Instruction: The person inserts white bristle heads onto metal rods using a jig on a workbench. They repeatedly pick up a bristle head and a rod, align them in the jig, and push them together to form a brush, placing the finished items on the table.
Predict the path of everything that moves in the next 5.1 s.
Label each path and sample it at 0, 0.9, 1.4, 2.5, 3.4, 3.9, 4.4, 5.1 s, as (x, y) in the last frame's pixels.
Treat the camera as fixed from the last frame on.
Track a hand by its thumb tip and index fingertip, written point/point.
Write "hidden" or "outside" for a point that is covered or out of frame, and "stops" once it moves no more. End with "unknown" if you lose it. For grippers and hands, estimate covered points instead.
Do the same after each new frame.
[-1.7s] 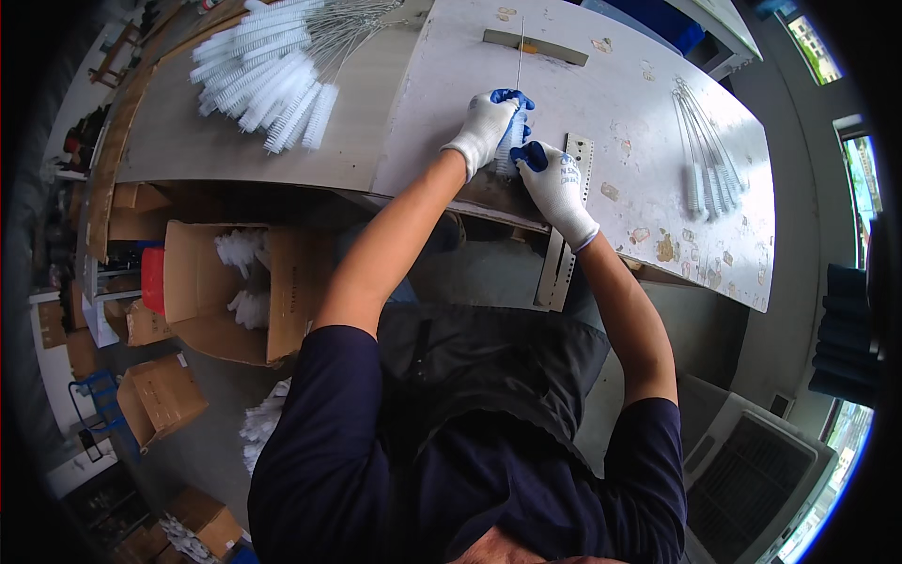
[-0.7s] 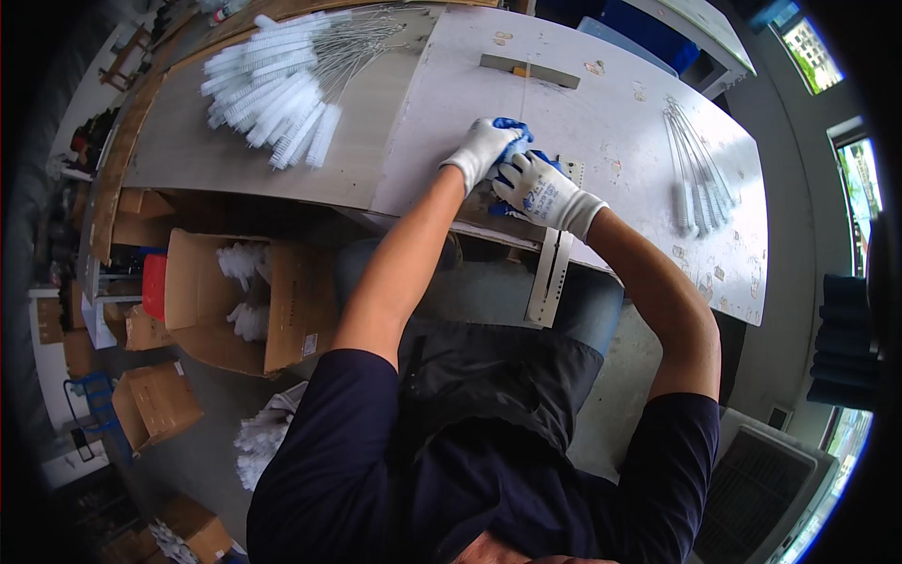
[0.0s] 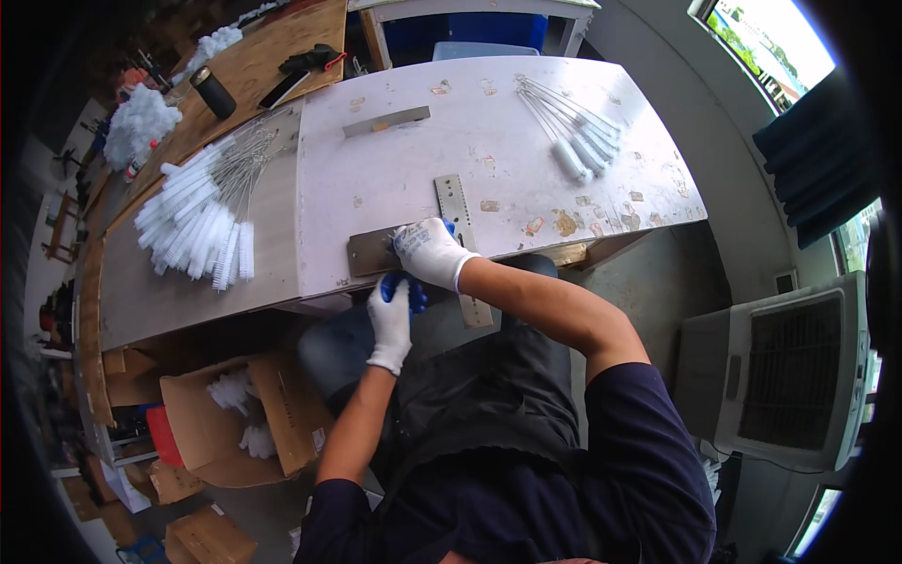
white bristle brush with wire handle: (409, 279) (405, 277) (389, 274) (381, 235) (358, 219) (370, 205) (544, 136) hidden
white bristle brush with wire handle: (247, 237) (247, 237) (247, 237) (247, 237) (241, 238) (341, 234) (338, 238) (336, 218)
left hand: (403, 276)/(406, 273) (402, 289)/(412, 291) (373, 289)/(380, 291) (354, 193)/(358, 181) (265, 228)/(251, 221) (335, 210)/(336, 211) (334, 211)/(338, 209) (329, 194)/(339, 190)
right hand: (410, 258)/(412, 253) (387, 251)/(412, 252) (416, 259)/(420, 234) (410, 258)/(415, 240) (388, 252)/(398, 237) (390, 241)/(402, 228) (551, 165)/(560, 152) (408, 227)/(412, 217)

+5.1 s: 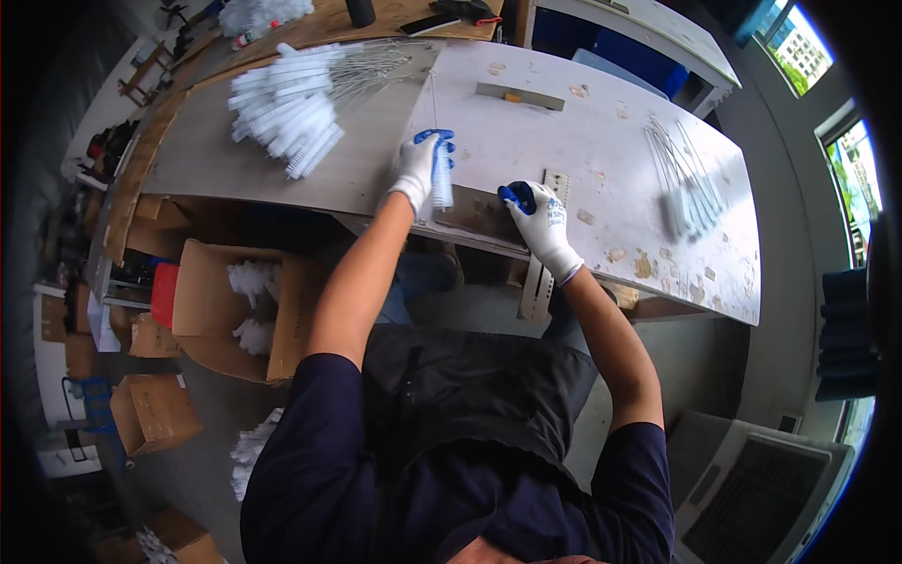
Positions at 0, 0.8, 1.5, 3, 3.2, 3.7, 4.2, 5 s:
white bristle brush with wire handle: (441, 161) (489, 156) (495, 157) (520, 199) (518, 220) (534, 266) (480, 236) (452, 217)
left hand: (443, 136)/(453, 137) (488, 132)/(505, 130) (508, 137)/(517, 136) (491, 141)/(493, 136) (476, 215)/(478, 207) (518, 244)/(536, 245) (470, 252)/(479, 263) (432, 233)/(440, 222)
right hand: (508, 200)/(514, 194) (499, 187)/(503, 184) (499, 190)/(505, 185) (504, 216)/(513, 210) (504, 216)/(514, 214) (507, 211)/(518, 216) (506, 236)/(515, 217) (494, 227)/(511, 218)

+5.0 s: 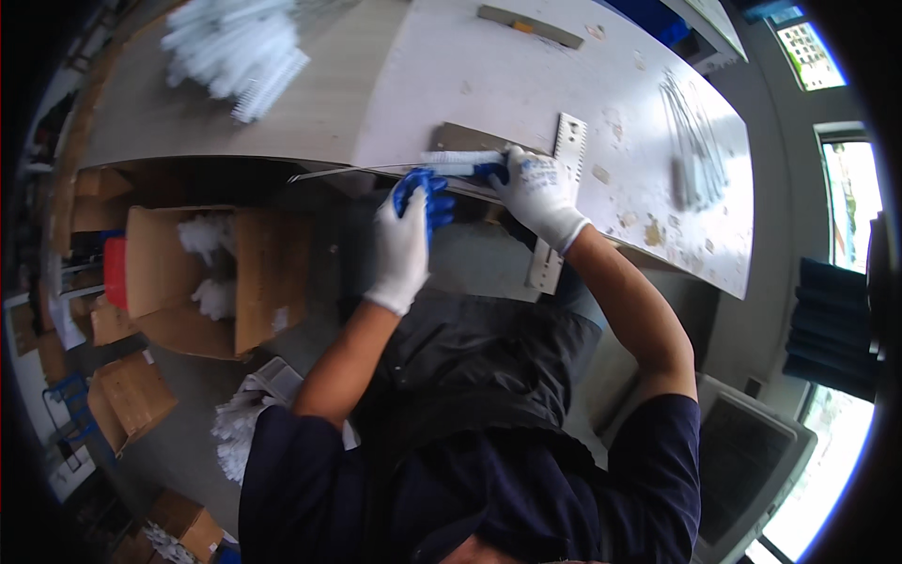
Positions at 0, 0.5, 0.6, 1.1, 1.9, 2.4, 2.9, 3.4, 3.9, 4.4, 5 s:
white bristle brush with wire handle: (443, 164) (459, 125) (466, 124) (475, 105) (481, 106) (474, 106) (483, 95) (690, 164) hidden hidden hidden
white bristle brush with wire handle: hidden hidden hidden hidden hidden (390, 132) (383, 143) (378, 139) (450, 106) (494, 90) (492, 103)
left hand: (423, 185)/(430, 170) (439, 92)/(450, 84) (454, 86)/(467, 81) (468, 68)/(462, 71) (313, 53)/(310, 49) (391, 77)/(389, 85) (395, 90)/(384, 82) (386, 85)/(380, 78) (447, 58)/(459, 53) (498, 51)/(499, 54) (498, 69)/(509, 64)
right hand: (492, 176)/(511, 166) (491, 169)/(505, 157) (493, 171)/(508, 161) (480, 155)/(501, 148) (491, 150)/(510, 153) (480, 158)/(500, 153) (498, 152)/(520, 150) (680, 180)/(695, 190) (482, 139)/(499, 143) (486, 118)/(503, 122) (503, 137)/(517, 127)

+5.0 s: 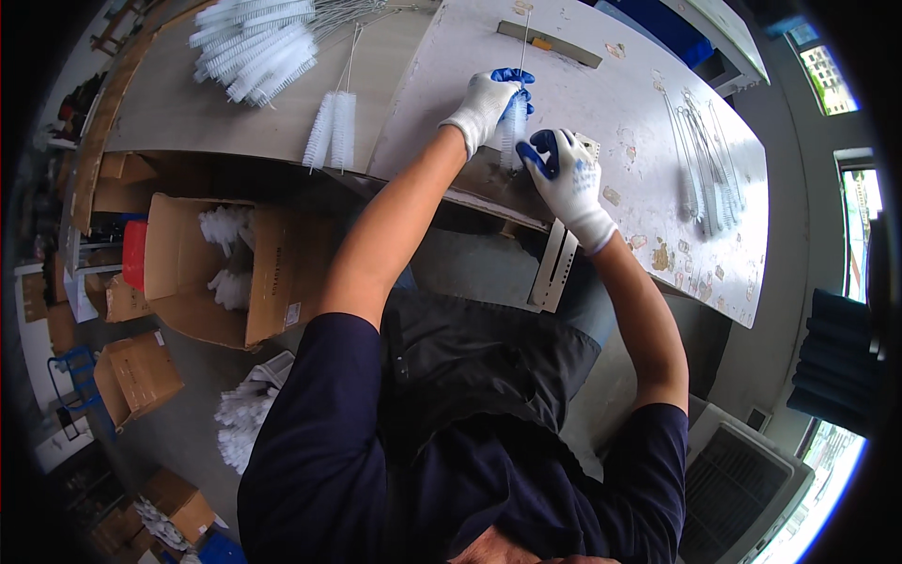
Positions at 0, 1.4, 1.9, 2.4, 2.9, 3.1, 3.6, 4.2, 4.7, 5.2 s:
white bristle brush with wire handle: (514, 120) (554, 229) (506, 221) (506, 191) (496, 157) (478, 148) (498, 137) (496, 129) (597, 117) (699, 180)
white bristle brush with wire handle: (345, 113) (345, 113) (345, 113) (345, 113) (345, 113) (345, 113) (345, 113) (271, 127) (420, 131) (431, 137)
left hand: (523, 86)/(534, 82) (514, 229)/(521, 229) (497, 231)/(507, 241) (477, 212)/(478, 214) (433, 202)/(421, 181) (444, 144)/(438, 130) (528, 100)/(535, 99) (310, 99)/(302, 85) (429, 94)/(440, 91) (440, 94)/(450, 90)
right hand: (522, 156)/(537, 146) (519, 175)/(531, 180) (521, 183)/(524, 187) (553, 180)/(545, 166) (534, 177)/(541, 174) (528, 171)/(537, 170) (504, 175)/(517, 172) (511, 183)/(526, 165) (596, 169)/(609, 168) (675, 188)/(688, 186)

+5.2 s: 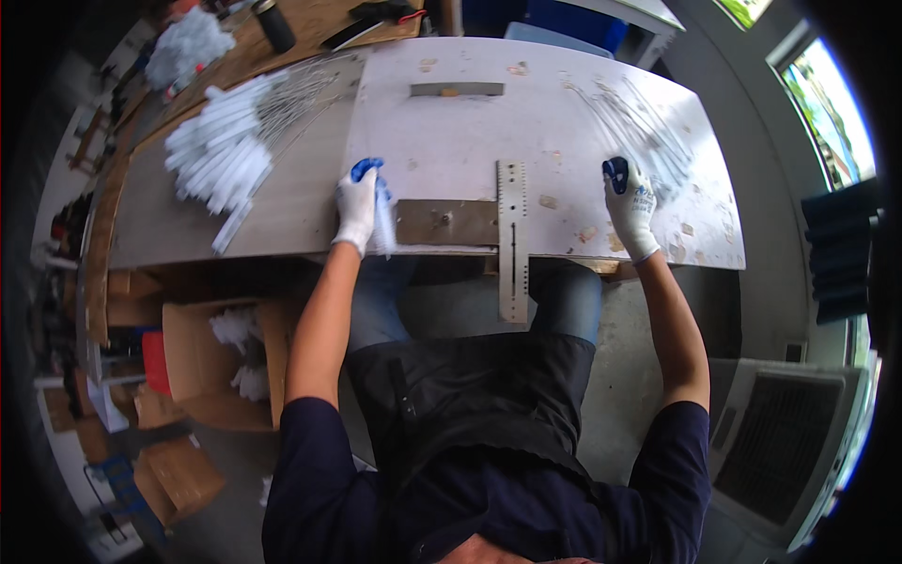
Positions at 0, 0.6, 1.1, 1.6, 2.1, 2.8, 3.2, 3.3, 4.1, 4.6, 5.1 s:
white bristle brush with wire handle: (382, 204) (446, 162) (447, 163) (446, 159) (495, 184) (487, 276) (441, 244) (436, 245) (406, 203) (454, 191) (424, 181)
left hand: (380, 165)/(388, 159) (440, 126)/(452, 121) (446, 136)/(452, 128) (453, 140)/(446, 138) (486, 140)/(490, 135) (473, 245)/(484, 259) (432, 254)/(437, 273) (430, 253)/(432, 272) (381, 189)/(391, 181) (468, 139)/(471, 147) (271, 194)/(259, 182)
right hand: (607, 170)/(619, 162) (448, 179)/(458, 184) (462, 183)/(462, 185) (469, 220)/(444, 193) (467, 224)/(471, 212) (460, 215)/(467, 216) (482, 234)/(480, 209) (478, 235)/(478, 210) (451, 229)/(469, 219) (452, 230)/(471, 220) (448, 224)/(461, 210)

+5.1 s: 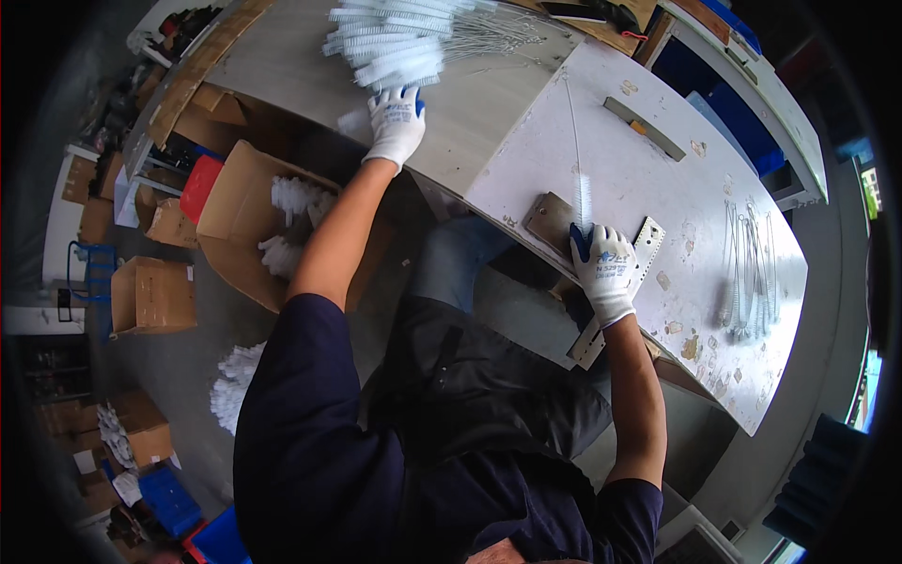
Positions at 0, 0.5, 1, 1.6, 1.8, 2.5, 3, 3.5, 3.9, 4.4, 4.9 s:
white bristle brush with wire handle: (582, 190) (648, 200) (753, 288) hidden hidden hidden hidden hidden hidden hidden hidden
white bristle brush with wire handle: (375, 113) (517, 169) (534, 175) (615, 179) (611, 185) (615, 180) (627, 256) (615, 314) (568, 266) (547, 238) (554, 201)
left hand: (424, 103)/(419, 85) (532, 132)/(538, 135) (542, 137)/(549, 137) (618, 148)/(631, 149) (620, 158)/(621, 161) (619, 167)/(627, 166) (633, 178)/(636, 176) (605, 289)/(612, 298) (552, 275)/(551, 294) (526, 247)/(532, 232) (539, 166)/(549, 164)
right hand: (573, 239)/(592, 236) (632, 246)/(643, 247) (725, 293)/(737, 291) (595, 206)/(603, 217) (592, 205)/(601, 217) (597, 251)/(589, 216) (593, 254)/(602, 251) (590, 242)/(596, 253) (587, 257)/(590, 259) (577, 257)/(601, 249) (575, 247)/(593, 244)

